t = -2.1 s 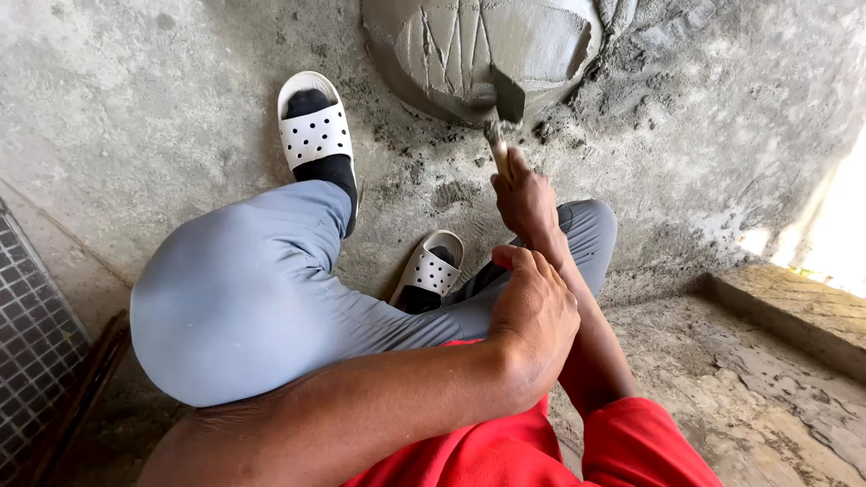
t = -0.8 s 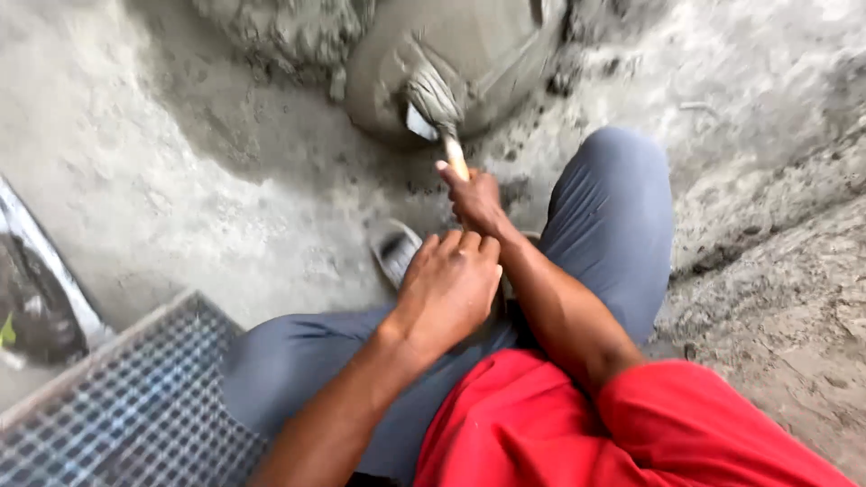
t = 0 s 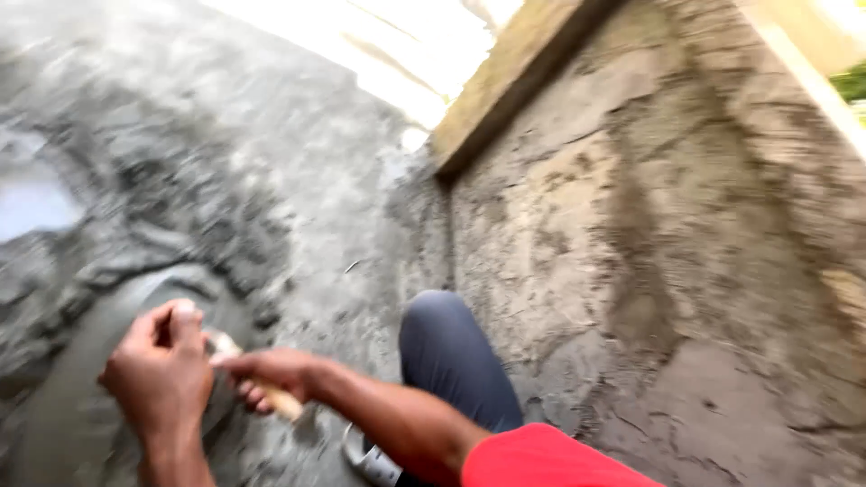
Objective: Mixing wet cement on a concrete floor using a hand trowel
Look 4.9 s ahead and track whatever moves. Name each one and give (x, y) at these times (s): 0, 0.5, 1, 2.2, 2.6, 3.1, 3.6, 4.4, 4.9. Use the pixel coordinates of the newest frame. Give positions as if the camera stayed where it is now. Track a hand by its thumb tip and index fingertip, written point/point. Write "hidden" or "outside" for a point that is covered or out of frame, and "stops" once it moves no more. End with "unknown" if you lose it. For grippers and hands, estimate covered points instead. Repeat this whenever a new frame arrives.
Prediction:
wooden-handled metal trowel: (227, 352) (212, 393) (194, 441) (205, 403) outside (129, 447) outside (247, 447) (158, 431)
left hand: (184, 319)/(186, 319) (105, 346)/(111, 353) (154, 366)/(141, 373) (314, 365)/(312, 365) (306, 360)/(320, 366) (327, 363)/(343, 394) (329, 376)/(341, 393) (331, 390)/(340, 406) (328, 391)/(340, 415)
right hand: (226, 366)/(240, 385) (203, 398)/(236, 422) (207, 446)/(232, 453) (245, 428)/(281, 427) outside (156, 449)/(184, 466) outside (264, 463)/(302, 450) (178, 417)/(204, 447)

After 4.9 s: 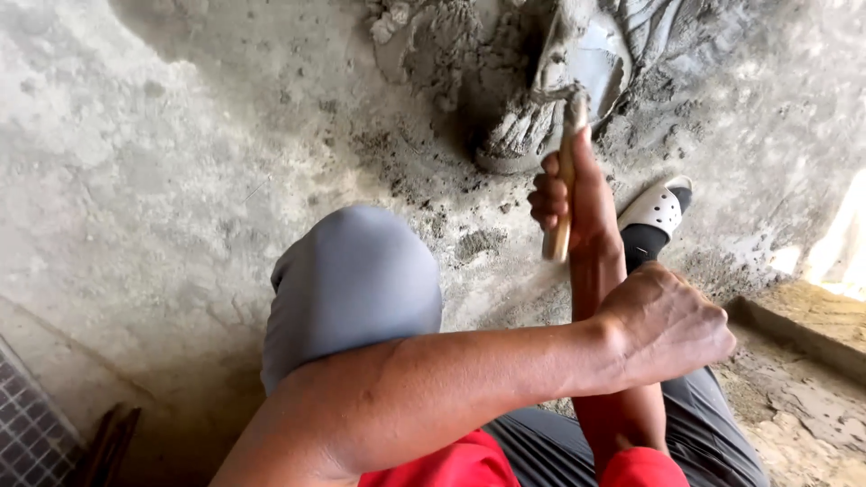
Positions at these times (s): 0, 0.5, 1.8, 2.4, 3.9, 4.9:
wooden-handled metal trowel: (574, 111) (517, 169) (489, 117) (400, 115) (536, 209) (513, 220)
left hand: (677, 299)/(660, 322) (674, 297)/(657, 319) (749, 326)/(714, 330) (738, 317)/(714, 339) (704, 349)/(687, 362) (734, 368)/(709, 378)
right hand: (595, 130)/(562, 170) (522, 218)/(535, 218) (492, 139)/(494, 176) (408, 150)/(405, 181) (527, 224)/(519, 248) (491, 243)/(476, 263)

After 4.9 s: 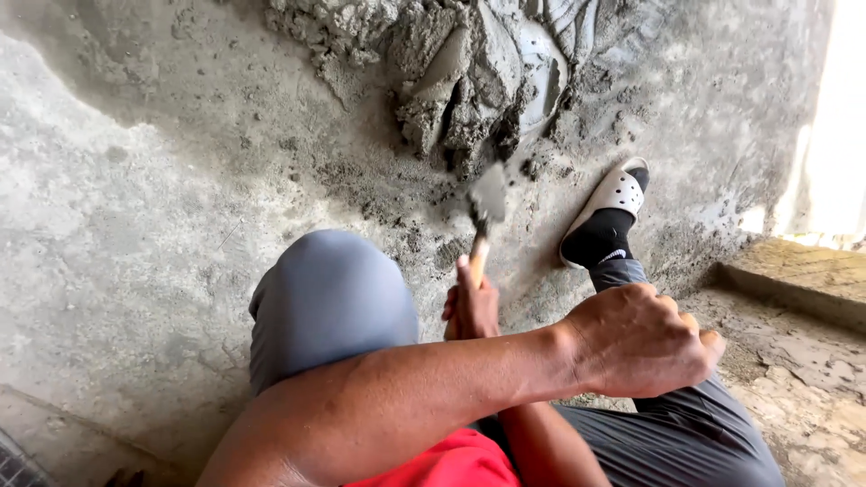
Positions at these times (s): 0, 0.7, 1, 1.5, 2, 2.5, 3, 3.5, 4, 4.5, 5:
wooden-handled metal trowel: (482, 233) (558, 122) (515, 173) (556, 131) (503, 142) (527, 166) (540, 111) (507, 186) (608, 103) (489, 208) (623, 88)
left hand: (691, 337)/(671, 350) (692, 337)/(662, 359) (686, 341)/(662, 357) (674, 344)/(663, 354) (673, 345)/(666, 356) (668, 352)/(650, 365) (677, 361)/(655, 374) (671, 364)/(645, 375) (663, 366)/(641, 375) (669, 371)/(646, 377) (673, 372)/(650, 376)
right hand: (465, 258)/(455, 279) (520, 171)/(532, 148) (483, 230)/(482, 233) (534, 157)/(507, 186) (498, 186)/(511, 174) (524, 198)/(493, 204) (531, 160)/(539, 165) (515, 209)/(482, 215) (564, 146)/(580, 125) (486, 225)/(460, 234) (568, 150)/(549, 138)

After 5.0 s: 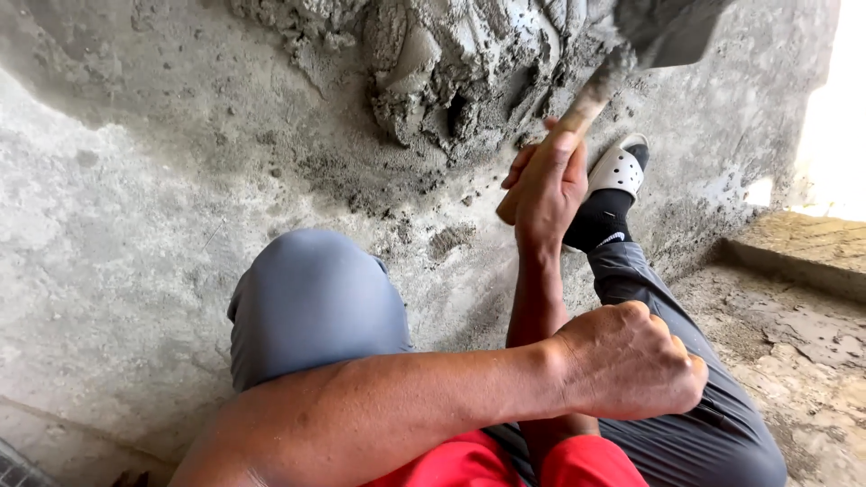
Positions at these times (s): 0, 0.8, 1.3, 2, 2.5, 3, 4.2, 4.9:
wooden-handled metal trowel: (616, 68) (517, 140) (589, 68) (503, 134) (567, 72) (461, 196) (529, 179) (677, 25)
left hand: (678, 366)/(653, 370) (672, 364)/(645, 372) (663, 361)/(641, 368) (671, 366)/(646, 373) (660, 363)/(638, 365) (670, 364)/(643, 374) (662, 362)/(636, 372) (656, 359)/(632, 368)
right hand: (560, 137)/(540, 125) (523, 160)/(490, 169) (542, 119)/(540, 114) (504, 158)/(475, 165) (526, 132)/(527, 122) (457, 213)/(434, 220) (526, 196)/(499, 196) (625, 82)/(610, 76)

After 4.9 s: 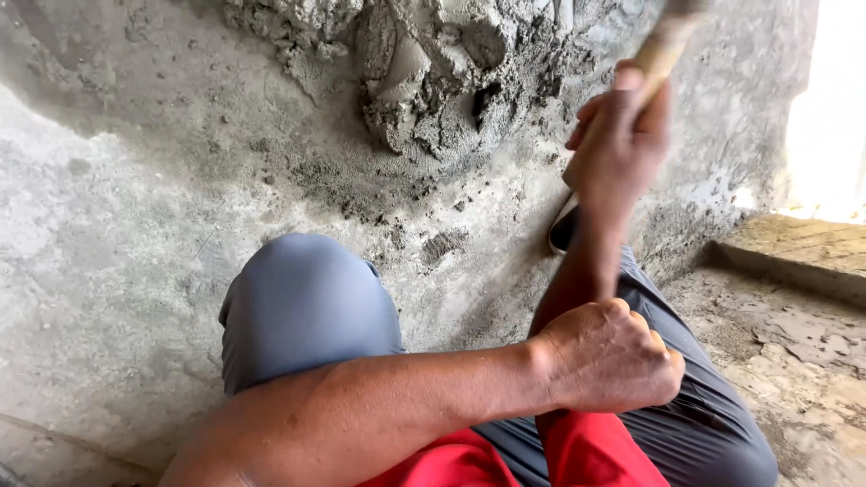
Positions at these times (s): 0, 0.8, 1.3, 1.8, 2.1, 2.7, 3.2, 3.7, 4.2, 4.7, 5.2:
wooden-handled metal trowel: (674, 24) (497, 121) (543, 43) (408, 203) (421, 151) (527, 52) (428, 158) (532, 29) (319, 174) (402, 108) (510, 65)
left hand: (657, 360)/(633, 369) (664, 365)/(638, 375) (662, 366)/(635, 377) (668, 357)/(641, 379) (663, 354)/(640, 377) (665, 357)/(642, 379) (664, 360)/(643, 375) (662, 354)/(638, 377) (675, 372)/(651, 385) (682, 373)/(660, 383) (672, 366)/(647, 385)
right hand: (622, 82)/(607, 76) (497, 145)/(464, 152) (527, 102)/(528, 115) (424, 254)/(438, 248) (425, 189)/(446, 182) (523, 105)/(494, 117) (445, 189)/(458, 184) (522, 83)/(501, 83) (350, 209)/(356, 211) (402, 148)/(402, 152) (505, 128)/(480, 133)

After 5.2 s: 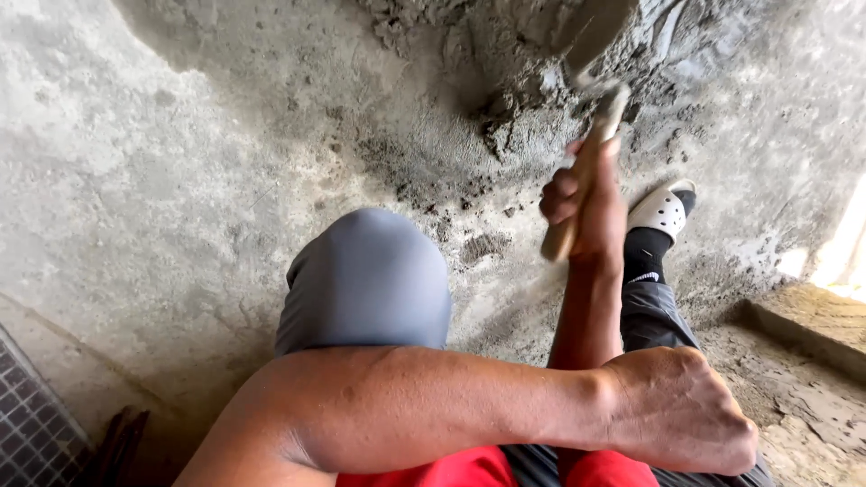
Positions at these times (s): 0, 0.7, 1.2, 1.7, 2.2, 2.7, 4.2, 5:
wooden-handled metal trowel: (609, 97) (598, 88) (527, 117) (496, 116) (641, 90) (492, 187) (509, 185) (647, 76)
right hand: (588, 157)/(559, 156) (567, 147)/(579, 163) (506, 166)/(507, 180) (491, 153)/(498, 179) (654, 124)/(614, 136) (501, 220)/(521, 235) (533, 222)/(545, 227) (606, 129)/(610, 146)

